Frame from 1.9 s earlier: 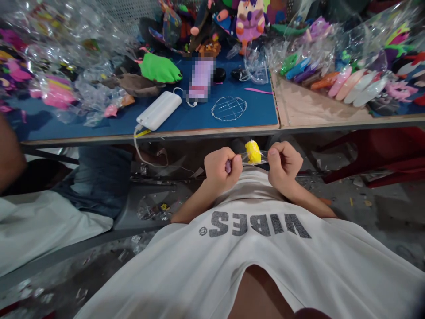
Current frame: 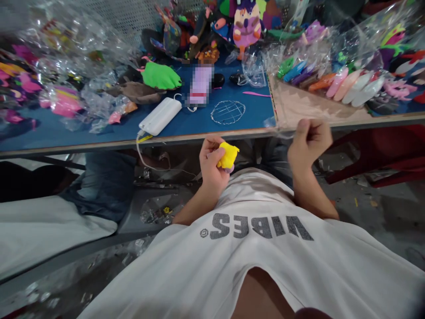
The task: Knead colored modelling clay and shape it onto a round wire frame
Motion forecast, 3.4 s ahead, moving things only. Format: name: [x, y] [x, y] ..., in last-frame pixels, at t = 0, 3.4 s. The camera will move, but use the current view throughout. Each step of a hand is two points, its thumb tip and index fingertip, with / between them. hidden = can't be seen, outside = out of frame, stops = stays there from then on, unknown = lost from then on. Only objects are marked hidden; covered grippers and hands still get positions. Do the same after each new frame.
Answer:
left hand: [226, 150]/[221, 147] [222, 173]/[242, 168]

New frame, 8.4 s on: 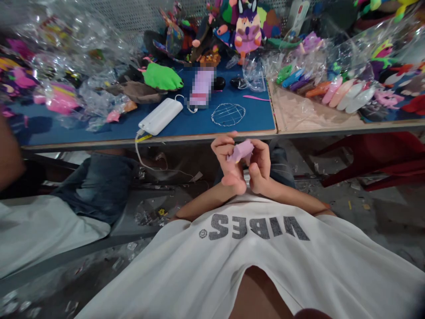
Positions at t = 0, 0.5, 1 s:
yellow modelling clay: hidden [218, 160] [243, 151]
lilac modelling clay: [241, 152] [241, 163] [254, 151]
left hand: [229, 151]/[244, 158] [229, 156]/[229, 159] [245, 172]/[249, 140]
right hand: [252, 168]/[247, 143] [253, 157]/[255, 168] [261, 162]/[252, 138]

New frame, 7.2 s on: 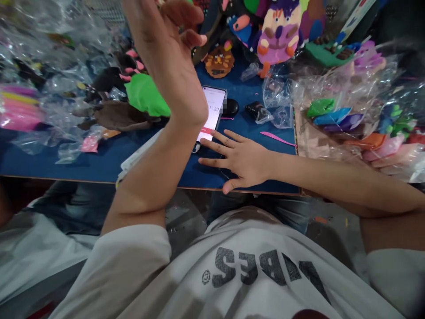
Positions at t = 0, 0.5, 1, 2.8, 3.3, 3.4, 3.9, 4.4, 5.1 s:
yellow modelling clay: hidden [286, 116] [304, 109] [311, 118] [295, 131] [296, 129] [280, 116] [290, 118] [279, 121]
round wire frame: hidden [283, 119] [300, 112] hidden [292, 128] [294, 126] [270, 107] hidden hidden
left hand: outside [260, 48]/[261, 69] [254, 76]/[240, 81] [211, 129]/[209, 104] [319, 122]/[309, 114] [326, 120]/[312, 115] [294, 104]/[284, 99] [294, 97]/[277, 88] [281, 94]/[270, 89]
right hand: [222, 192]/[199, 162] [323, 96]/[263, 81] [313, 119]/[294, 72] [313, 141]/[304, 82] [303, 164]/[303, 87] [291, 156]/[289, 90] [281, 118]/[283, 108] [296, 106]/[300, 114] [300, 114]/[293, 123]

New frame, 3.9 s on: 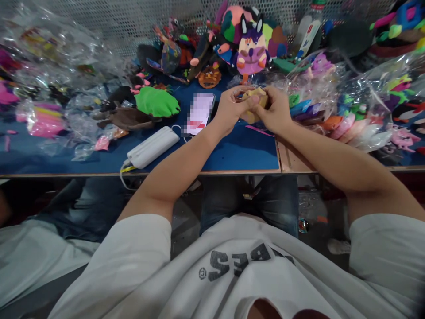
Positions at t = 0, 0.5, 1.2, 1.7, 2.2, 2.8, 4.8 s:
yellow modelling clay: [253, 104] [258, 102] [248, 102] [254, 103] [254, 96] [250, 88] hidden
round wire frame: [244, 97] hidden hidden hidden hidden [248, 103] [236, 101]
left hand: [259, 91]/[254, 91] [253, 81]/[245, 81] [240, 76]/[239, 81] [241, 72]/[237, 99] [240, 70]/[240, 93] [240, 80]/[244, 87] [209, 49]/[222, 90]
right hand: [252, 103]/[256, 100] [260, 92]/[268, 102] [260, 94]/[263, 107] [248, 106]/[254, 102] [257, 91]/[263, 85] [259, 96]/[255, 93] unknown

